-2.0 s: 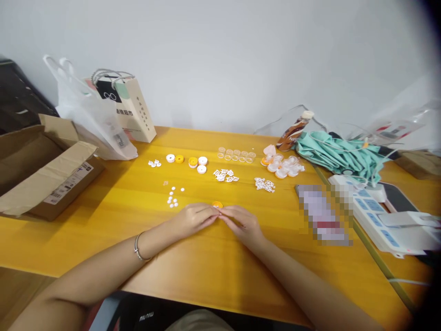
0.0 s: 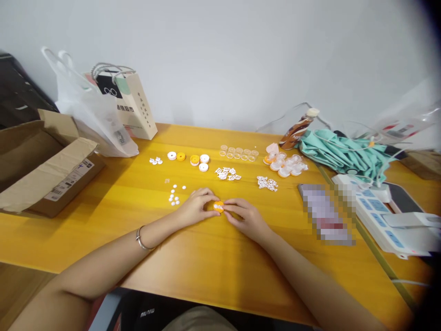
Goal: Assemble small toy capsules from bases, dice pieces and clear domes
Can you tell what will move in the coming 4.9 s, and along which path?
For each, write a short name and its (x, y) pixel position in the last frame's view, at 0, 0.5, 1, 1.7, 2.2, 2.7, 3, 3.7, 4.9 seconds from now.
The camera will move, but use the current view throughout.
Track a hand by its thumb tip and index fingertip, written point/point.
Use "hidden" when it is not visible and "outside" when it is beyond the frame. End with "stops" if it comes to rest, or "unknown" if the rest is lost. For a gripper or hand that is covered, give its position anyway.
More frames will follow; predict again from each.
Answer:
orange round base: (218, 206) (220, 207) (222, 206) (225, 205) (227, 204) (231, 203) (231, 205) (230, 207) (227, 211)
white round cap: (204, 167) (204, 167) (204, 167) (204, 167) (204, 177) (221, 198) (221, 200) (223, 202) (223, 209)
small white disc: (220, 207) (222, 208) (224, 206) (227, 205) (230, 205) (234, 204) (233, 206) (232, 208) hidden
left hand: (219, 213)/(221, 202) (219, 206)/(222, 207) (220, 206)/(224, 204) (205, 184)/(209, 175) (205, 179)/(204, 180) (216, 195)/(223, 188) (219, 201)/(223, 194) (221, 206)/(225, 195) (228, 217)/(228, 209)
right hand: (227, 212)/(219, 208) (225, 213)/(222, 200) (223, 217)/(222, 201) (225, 211)/(225, 198) (228, 210)/(227, 197) (231, 211)/(231, 198) (230, 214)/(232, 200) (229, 216)/(230, 203) (226, 216)/(226, 206)

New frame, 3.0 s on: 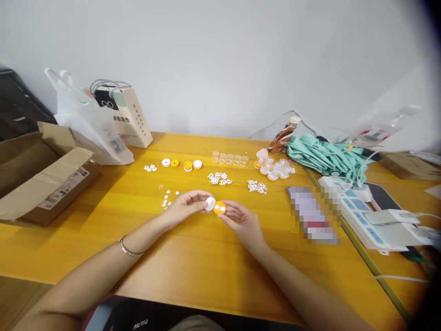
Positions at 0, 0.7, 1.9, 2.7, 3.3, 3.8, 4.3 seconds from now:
orange round base: (220, 208) (219, 210) (217, 213) (212, 216) hidden hidden hidden
white round cap: (210, 203) (212, 205) (213, 212) stops
white dotted dice piece: hidden hidden hidden hidden hidden (253, 186) (230, 192)
left hand: (208, 204)/(213, 197) (211, 209)/(215, 198) (217, 219)/(218, 211) (210, 218)/(215, 211) (211, 218)/(216, 208) (211, 218)/(216, 209) (213, 217)/(213, 194)
right hand: (220, 216)/(221, 203) (218, 218)/(220, 205) (216, 218)/(216, 209) (216, 217)/(212, 209) (258, 183)/(257, 177) (254, 185)/(250, 183) (237, 197)/(234, 190)

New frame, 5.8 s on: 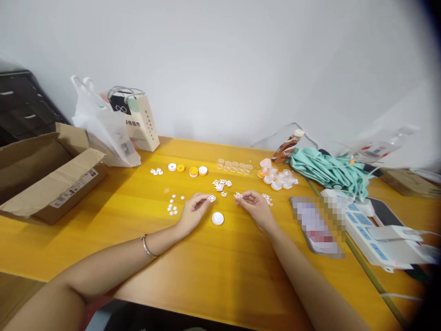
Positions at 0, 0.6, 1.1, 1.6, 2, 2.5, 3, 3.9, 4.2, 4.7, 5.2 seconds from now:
white dotted dice piece: (238, 196) (231, 201) (222, 207) (223, 209) (224, 209) (222, 212) (222, 210) (228, 199) (229, 201) (226, 205) (226, 205)
white dotted dice piece: (212, 198) (220, 204) (220, 207) (219, 209) (220, 208) (218, 211) (219, 209) (218, 206) stops
left hand: (211, 200)/(213, 197) (217, 206)/(217, 201) (218, 210)/(219, 205) (217, 211)/(219, 205) (216, 211)/(218, 206) (217, 214)/(219, 210) (217, 216)/(220, 206) (213, 203)/(213, 205) stops
right hand: (236, 199)/(241, 198) (230, 206)/(230, 198) (223, 211)/(222, 205) (222, 212)/(223, 206) (222, 212)/(225, 208) (223, 215)/(224, 214) (226, 209)/(223, 206) (227, 200)/(229, 201) (233, 200)/(234, 193) (229, 205)/(230, 202) (228, 207)/(226, 200)

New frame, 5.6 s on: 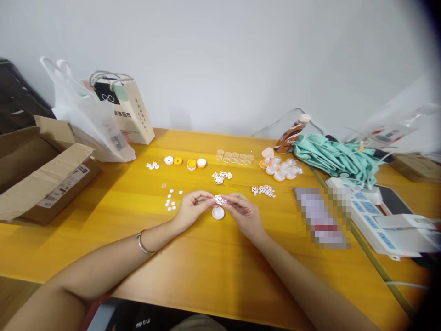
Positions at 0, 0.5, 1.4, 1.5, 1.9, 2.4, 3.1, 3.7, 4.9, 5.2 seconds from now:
white round cap: (218, 212) (218, 212) (218, 212) (218, 212) (218, 212) (218, 212) (220, 213) (219, 213) (225, 202) (227, 200)
white dotted dice piece: (223, 201) (225, 201) (224, 203) (224, 202) (223, 201) (217, 202) (219, 211) (220, 211) (224, 196) (225, 195)
white dotted dice piece: (218, 199) (220, 201) (222, 202) (222, 202) (221, 200) (215, 202) (218, 211) (219, 211) (223, 196) (225, 195)
left hand: (216, 200)/(215, 199) (217, 202)/(216, 201) (218, 206)/(218, 202) (218, 206)/(218, 202) (220, 209)/(220, 208) (216, 205)/(219, 196) (219, 211)/(223, 208) (219, 213)/(223, 211) (222, 156)/(226, 151) (222, 157)/(222, 152)
right hand: (224, 205)/(221, 197) (225, 205)/(222, 196) (222, 206)/(227, 198) (222, 206)/(229, 198) (224, 204)/(228, 197) (221, 210)/(224, 197) (216, 219)/(218, 210) (215, 219)/(216, 207) (225, 207)/(225, 197) (226, 205)/(226, 193)

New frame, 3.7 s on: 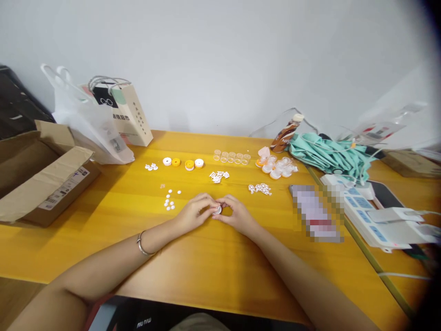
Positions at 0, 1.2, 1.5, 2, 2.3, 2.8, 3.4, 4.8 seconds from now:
white round cap: (217, 211) (222, 199) (224, 198) (222, 202) (222, 204) (222, 205) stops
white dotted dice piece: (218, 209) (221, 194) (223, 194) (222, 197) stops
white dotted dice piece: (217, 209) (221, 194) (222, 194) (221, 197) stops
clear plastic dome: (217, 155) (219, 153) (215, 155) (215, 187) (217, 192) (219, 195) stops
left hand: (217, 210)/(220, 209) (220, 156)/(223, 151) (219, 157)/(219, 152) (219, 196)/(219, 184) (221, 201)/(223, 190) (219, 198)/(222, 189) (220, 199)/(219, 192) (222, 199)/(226, 190)
right hand: (213, 217)/(214, 205) (222, 205)/(222, 195) (223, 203)/(223, 192) (220, 208)/(221, 196) (220, 210)/(220, 197) (222, 209)/(220, 198) (221, 209)/(218, 201) (220, 208)/(221, 202)

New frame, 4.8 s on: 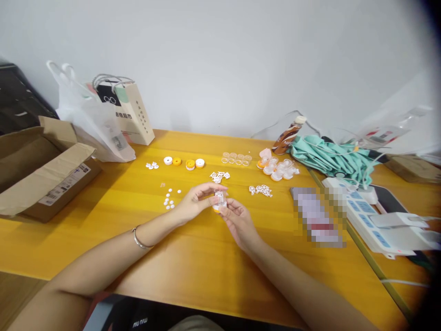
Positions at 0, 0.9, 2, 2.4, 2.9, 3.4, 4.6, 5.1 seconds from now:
left hand: (222, 199)/(226, 190) (220, 199)/(215, 196) (222, 198)/(222, 189) (217, 191)/(228, 186) (218, 194)/(217, 188) (218, 198)/(228, 183) (218, 195)/(226, 188) (222, 199)/(226, 195)

